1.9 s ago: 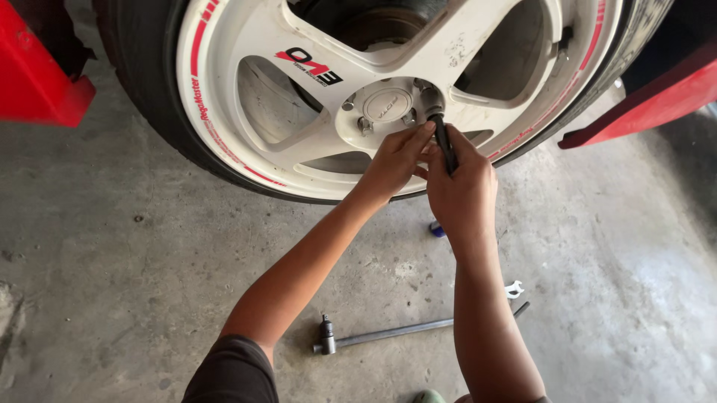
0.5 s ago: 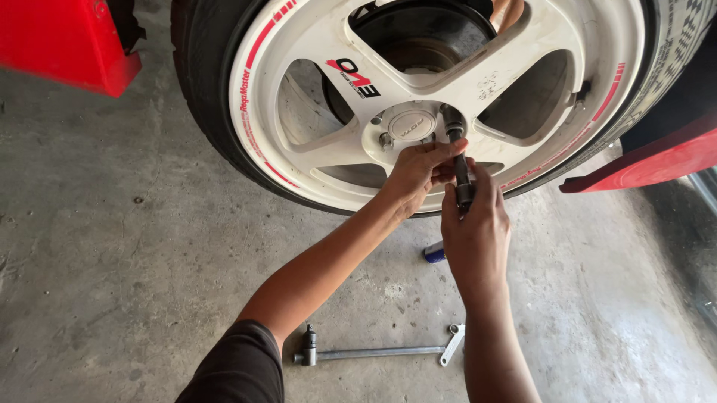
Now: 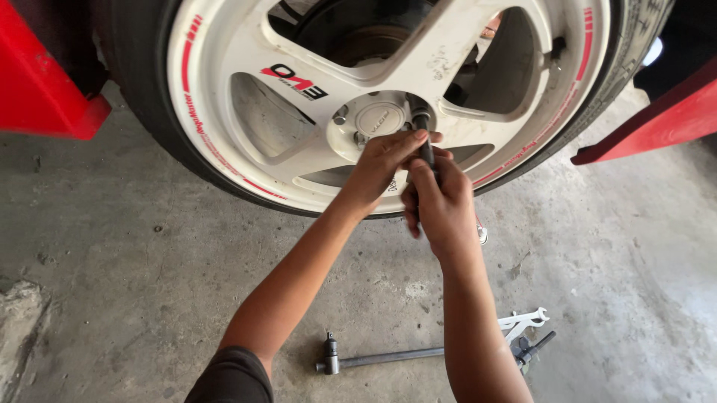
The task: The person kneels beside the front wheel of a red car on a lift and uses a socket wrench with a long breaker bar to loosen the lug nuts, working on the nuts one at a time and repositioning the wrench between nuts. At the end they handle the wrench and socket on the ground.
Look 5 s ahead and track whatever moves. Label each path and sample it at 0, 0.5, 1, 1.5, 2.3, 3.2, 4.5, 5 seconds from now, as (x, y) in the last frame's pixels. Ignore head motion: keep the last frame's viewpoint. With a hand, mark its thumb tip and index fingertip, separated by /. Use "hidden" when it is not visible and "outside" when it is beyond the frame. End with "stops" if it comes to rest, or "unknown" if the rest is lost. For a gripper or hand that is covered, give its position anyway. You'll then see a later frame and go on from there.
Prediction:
black extension bar with metal socket: (425, 146) (412, 146) (418, 152) (427, 149) (458, 144) (397, 139) (413, 138) (407, 139)
left hand: (418, 133)/(437, 142) (421, 166)/(408, 118) (322, 151)/(311, 135) (344, 164)/(309, 145) (359, 166)/(323, 152) (358, 168)/(320, 145) (360, 167)/(322, 140) (361, 166)/(324, 140)
right hand: (419, 164)/(409, 172) (421, 118)/(410, 134) (428, 122)/(433, 144) (435, 116)/(434, 129) (452, 105)/(451, 133) (393, 157)/(398, 128) (416, 121)/(396, 125) (411, 110)/(402, 99)

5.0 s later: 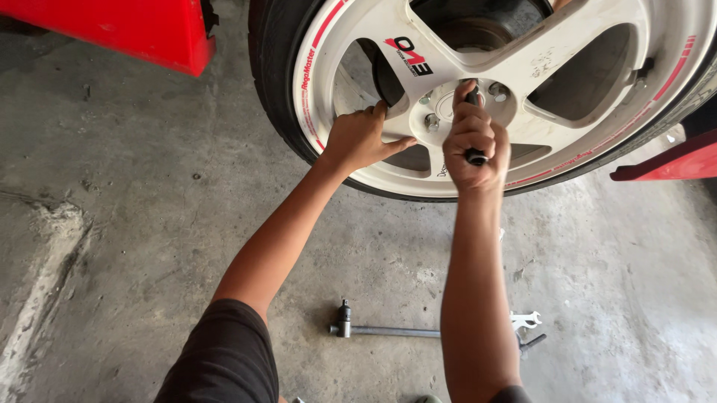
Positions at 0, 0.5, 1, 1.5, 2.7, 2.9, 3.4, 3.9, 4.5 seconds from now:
black extension bar with metal socket: (473, 125) (484, 123) (475, 124) (481, 116) (476, 120) (459, 129) (444, 132) (425, 133) (412, 130)
left hand: (414, 144)/(382, 113) (415, 144)/(382, 118) (416, 143)/(383, 116) (418, 143)/(385, 116) (415, 145)/(378, 127) (437, 132)/(409, 166) (442, 121)/(462, 141) (427, 126)/(429, 156) (406, 103)/(430, 110)
right hand: (482, 99)/(479, 86) (474, 97)/(459, 104) (483, 93)/(474, 86) (468, 134)/(471, 127) (486, 105)/(464, 105) (469, 113)/(450, 112) (520, 26)/(536, 36) (497, 24)/(521, 12) (481, 12)/(502, 12)

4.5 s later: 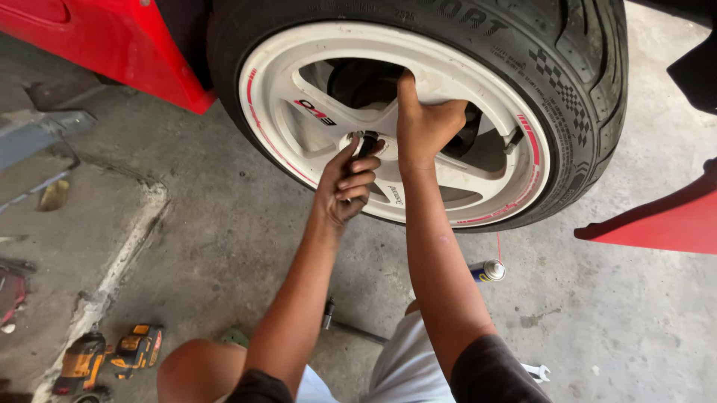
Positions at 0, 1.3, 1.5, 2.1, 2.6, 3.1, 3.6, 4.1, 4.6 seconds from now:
black extension bar with metal socket: (358, 166) (351, 187) (343, 171) (348, 160) (347, 164) (348, 160) (350, 163) (349, 159) (344, 160)
left hand: (359, 142)/(372, 151) (348, 183)/(363, 183) (339, 167)/(358, 166) (350, 171)/(340, 162) (347, 159)/(367, 173) (347, 161)/(354, 179) (329, 157)/(345, 175) (332, 159)/(330, 139) (347, 161)/(328, 130)
right hand: (409, 74)/(439, 70) (415, 67)/(455, 59) (416, 72)/(459, 63) (410, 77)/(454, 74) (408, 76)/(456, 72) (408, 73)/(454, 69) (352, 172)/(342, 178) (343, 145)/(341, 158) (345, 146)/(336, 157)

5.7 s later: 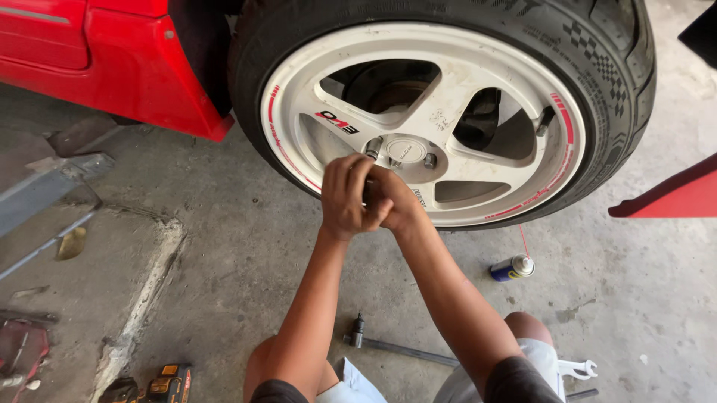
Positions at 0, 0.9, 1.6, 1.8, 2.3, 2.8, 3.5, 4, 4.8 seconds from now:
left hand: (391, 199)/(369, 160) (379, 170)/(358, 151) (375, 172)/(353, 156) (411, 192)/(383, 167) (315, 168)/(337, 163) (402, 190)/(375, 167) (411, 190)/(375, 157) (312, 171)/(340, 164) (384, 166)/(363, 154)
right hand: (365, 166)/(354, 171) (362, 160)/(351, 167) (362, 164)/(352, 168) (366, 173)/(356, 166) (351, 159)/(364, 170) (365, 173)/(358, 178) (384, 171)/(360, 169) (356, 160)/(356, 166) (362, 167)/(355, 170)

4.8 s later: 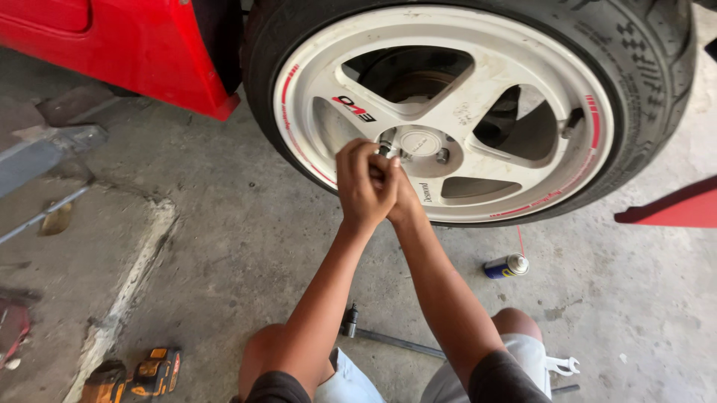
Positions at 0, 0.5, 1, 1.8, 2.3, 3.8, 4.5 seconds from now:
black extension bar with metal socket: (379, 168) (376, 169) (373, 168) (346, 206) (302, 246) (340, 238) (303, 218)
left hand: (398, 158)/(376, 145) (373, 156)/(392, 166) (380, 162)/(376, 184) (358, 206)/(349, 230) (318, 251)/(312, 270) (346, 239)/(347, 263) (304, 217)/(312, 239)
right hand: (369, 157)/(361, 160) (448, 88)/(500, 78) (444, 77)/(497, 66) (442, 77)/(499, 59) (445, 73)/(484, 64) (443, 86)/(487, 69) (402, 229)/(404, 218)

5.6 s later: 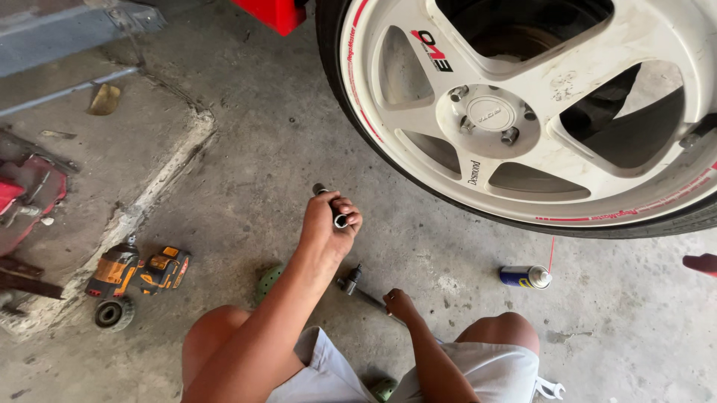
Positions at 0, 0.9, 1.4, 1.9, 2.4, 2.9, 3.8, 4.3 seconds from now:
black extension bar with metal socket: (332, 208) (437, 213) (443, 178) (448, 172) (452, 168) (456, 180) (461, 164) (460, 166)
left hand: (340, 192)/(333, 202) (436, 219)/(423, 232) (454, 163)/(436, 174) (451, 144)/(448, 165) (463, 139)/(465, 160) (464, 166)/(467, 181) (470, 153)/(448, 176) (474, 153)/(468, 175)
right hand: (378, 290)/(382, 295) (432, 241)/(406, 229) (426, 196)/(439, 176) (431, 188)/(465, 160) (430, 193)/(473, 171) (456, 197)/(481, 185) (448, 168)/(458, 165) (472, 164)/(450, 173)

